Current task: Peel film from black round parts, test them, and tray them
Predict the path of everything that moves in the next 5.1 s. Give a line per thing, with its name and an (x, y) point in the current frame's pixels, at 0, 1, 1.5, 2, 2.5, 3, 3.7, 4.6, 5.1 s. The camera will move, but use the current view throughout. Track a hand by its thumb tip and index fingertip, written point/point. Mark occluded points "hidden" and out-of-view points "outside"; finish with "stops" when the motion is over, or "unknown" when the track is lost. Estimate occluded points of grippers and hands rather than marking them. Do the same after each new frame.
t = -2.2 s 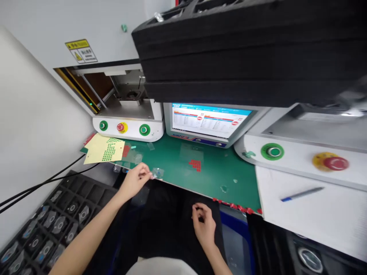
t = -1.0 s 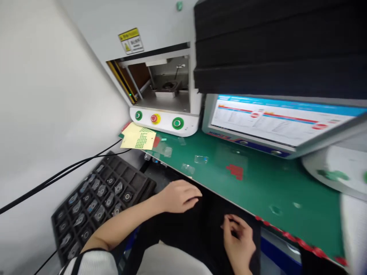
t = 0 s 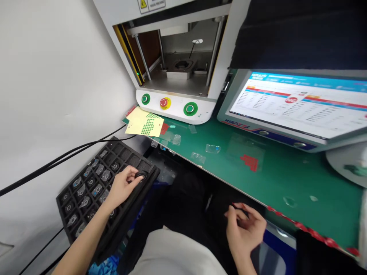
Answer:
black round part: (140, 176) hidden outside (325, 221) (308, 217) (303, 214) (304, 217) (310, 212) (309, 224)
left hand: (142, 176)/(138, 177) (266, 271)/(292, 238) (255, 246)/(271, 216) (254, 238)/(291, 225) (255, 236)/(291, 226) (251, 233)/(285, 223) (254, 238)/(291, 226) (260, 217)/(248, 229) (261, 238)/(273, 246)
right hand: (231, 205)/(244, 208) (290, 219)/(309, 218) (290, 237)/(357, 255) (294, 251)/(343, 259) (285, 244)/(336, 248) (285, 248)/(337, 249) (270, 238)/(293, 233) (282, 230)/(274, 219) (268, 230)/(265, 221)

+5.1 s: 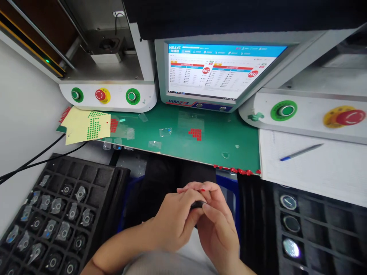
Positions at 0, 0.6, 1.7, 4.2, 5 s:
black round part: (198, 206) (206, 206) (292, 215) (240, 224) hidden
left hand: (202, 208)/(211, 209) (207, 211)/(212, 208) (273, 177)/(264, 177) (236, 208)/(227, 208) unknown
right hand: (203, 199)/(201, 191) (211, 200)/(209, 200) (322, 242)/(306, 229) (260, 184)/(268, 182) (265, 201)/(267, 198)

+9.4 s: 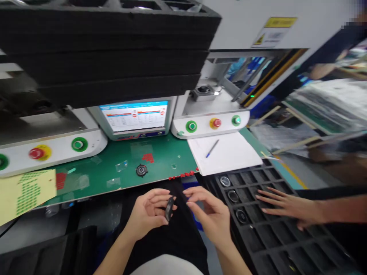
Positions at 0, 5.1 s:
black foam compartment tray: (275, 225) (264, 221)
left hand: (171, 225)/(169, 194) (204, 168)/(202, 167)
right hand: (188, 201)/(188, 205) outside

